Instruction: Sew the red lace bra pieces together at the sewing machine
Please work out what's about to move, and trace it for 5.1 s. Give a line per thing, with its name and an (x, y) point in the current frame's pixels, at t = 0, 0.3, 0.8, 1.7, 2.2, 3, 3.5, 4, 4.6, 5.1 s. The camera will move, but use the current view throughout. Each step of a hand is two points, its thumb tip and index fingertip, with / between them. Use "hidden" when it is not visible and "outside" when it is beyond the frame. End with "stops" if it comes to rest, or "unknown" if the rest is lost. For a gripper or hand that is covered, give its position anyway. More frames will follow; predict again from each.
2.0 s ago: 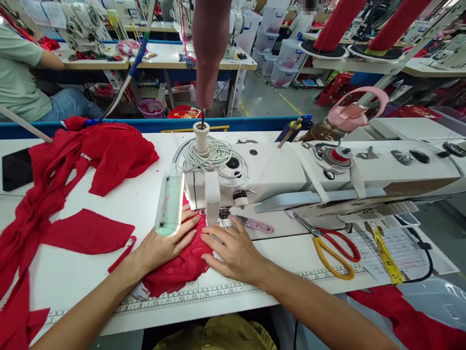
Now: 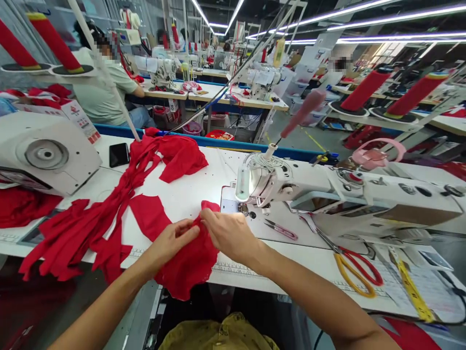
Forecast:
red lace bra cup with attached band and wing: (191, 258) (208, 252) (224, 252) (227, 251) (225, 246) (229, 253) (226, 253) (224, 250) (230, 253) (230, 254)
left hand: (201, 228)/(205, 223) (214, 221)/(217, 221) (232, 216)/(229, 216) (237, 227)/(230, 225) (234, 208)/(228, 207) (223, 228)/(233, 219) (225, 217)/(233, 213) unknown
right hand: (211, 223)/(208, 225) (234, 223)/(232, 214) (238, 232)/(237, 216) (253, 233)/(250, 236) (242, 226)/(239, 216) (240, 217)/(237, 223) (249, 226)/(251, 228) (238, 225)/(238, 223) (243, 221)/(238, 223) (245, 225)/(245, 232)

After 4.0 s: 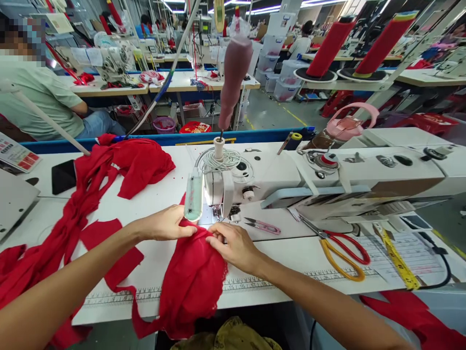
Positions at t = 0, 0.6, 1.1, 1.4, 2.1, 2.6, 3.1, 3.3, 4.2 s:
red lace bra cup with attached band and wing: (194, 275) (197, 282) (198, 282) (196, 281) (197, 269) (191, 259) (194, 266) (194, 268) (202, 259)
right hand: (210, 238)/(209, 235) (209, 237)/(204, 241) (211, 243)/(212, 252) (215, 246)/(225, 250) (213, 244)/(211, 234) (216, 241)/(214, 233) (223, 216)/(212, 218) (227, 228)/(220, 230) (218, 244)/(219, 241)

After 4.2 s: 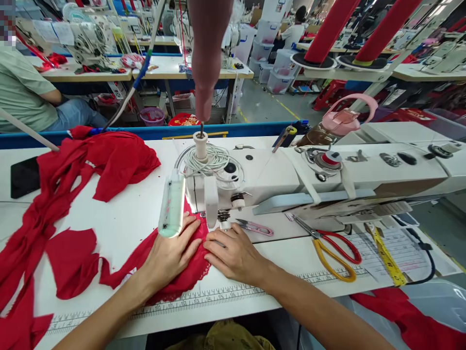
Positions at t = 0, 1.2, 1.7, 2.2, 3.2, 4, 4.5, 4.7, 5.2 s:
red lace bra cup with attached band and wing: (188, 270) (184, 260) (181, 254) (169, 263) (106, 338) (133, 283) (254, 330) (237, 257) (238, 246)
right hand: (206, 253)/(206, 248) (208, 242)/(205, 235) (208, 244)/(209, 240) (203, 261)/(211, 262) (99, 316)/(92, 297) (89, 345)/outside (265, 287)/(251, 276) (272, 280)/(253, 274) (224, 280)/(219, 276)

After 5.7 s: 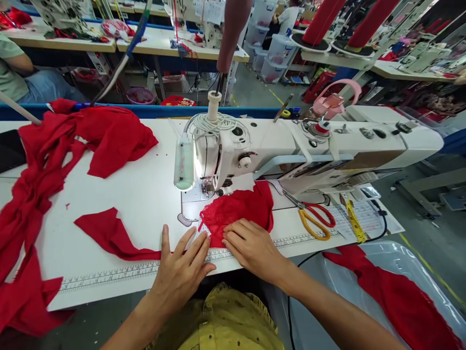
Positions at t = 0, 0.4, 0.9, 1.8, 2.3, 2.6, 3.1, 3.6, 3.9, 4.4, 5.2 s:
red lace bra cup with attached band and wing: (237, 212) (244, 212) (237, 220) (234, 223) (235, 225) (237, 225) (242, 227) (240, 228) (247, 213) (253, 205) (273, 205)
left hand: (215, 260)/(214, 239) (210, 258)/(213, 240) (207, 235)/(208, 238) (199, 220)/(206, 220) (206, 225)/(213, 218) (206, 225)/(213, 222) (206, 228)/(217, 222) (186, 237)/(183, 222) (137, 249)/(122, 240) (168, 234)/(174, 225) (177, 219)/(183, 209)
right hand: (226, 240)/(225, 241) (211, 215)/(209, 215) (225, 219)/(219, 225) (225, 215)/(223, 222) (225, 217)/(223, 223) (225, 219)/(222, 225) (217, 238)/(204, 218) (219, 219)/(215, 204) (218, 235)/(211, 231) (215, 229)/(205, 226) (224, 224)/(215, 222)

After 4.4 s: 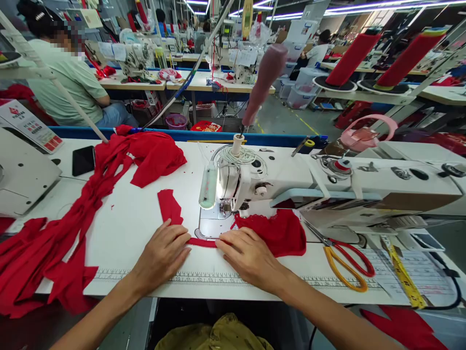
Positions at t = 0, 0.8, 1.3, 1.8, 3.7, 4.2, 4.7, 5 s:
red lace bra cup with attached band and wing: (271, 231) (292, 235) stops
red lace bra cup piece: (157, 158) (157, 158) (157, 158) (157, 158) (157, 158) (150, 168) (201, 281) (211, 289)
left hand: (187, 245)/(193, 237) (196, 232)/(203, 223) (217, 233)/(224, 220) (217, 237)/(226, 222) (172, 178)/(171, 172) (129, 153)/(138, 154) (165, 259)/(180, 248) (192, 266)/(195, 268)
right hand: (230, 248)/(221, 244) (239, 246)/(231, 242) (228, 232)/(233, 239) (230, 231)/(234, 239) unknown

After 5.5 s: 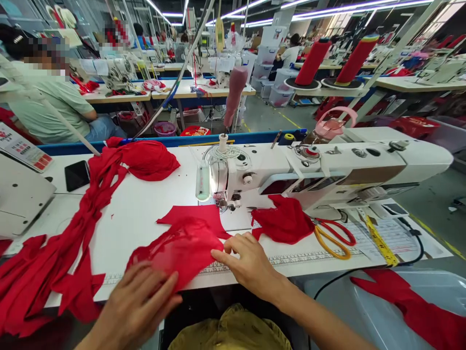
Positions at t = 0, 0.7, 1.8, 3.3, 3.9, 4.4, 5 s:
red lace bra cup piece: (181, 253) (189, 276) (197, 262) (199, 262) (200, 253) stops
left hand: (173, 288)/(182, 275) (201, 240)/(204, 247) (214, 210)/(210, 220) (212, 219)/(212, 211) (222, 223)/(221, 209) stops
right hand: (227, 249)/(212, 252) (216, 253)/(215, 253) (219, 239)/(219, 229) (220, 222)/(215, 210) (233, 211)/(236, 221) (232, 212)/(236, 222) (241, 201)/(233, 202)

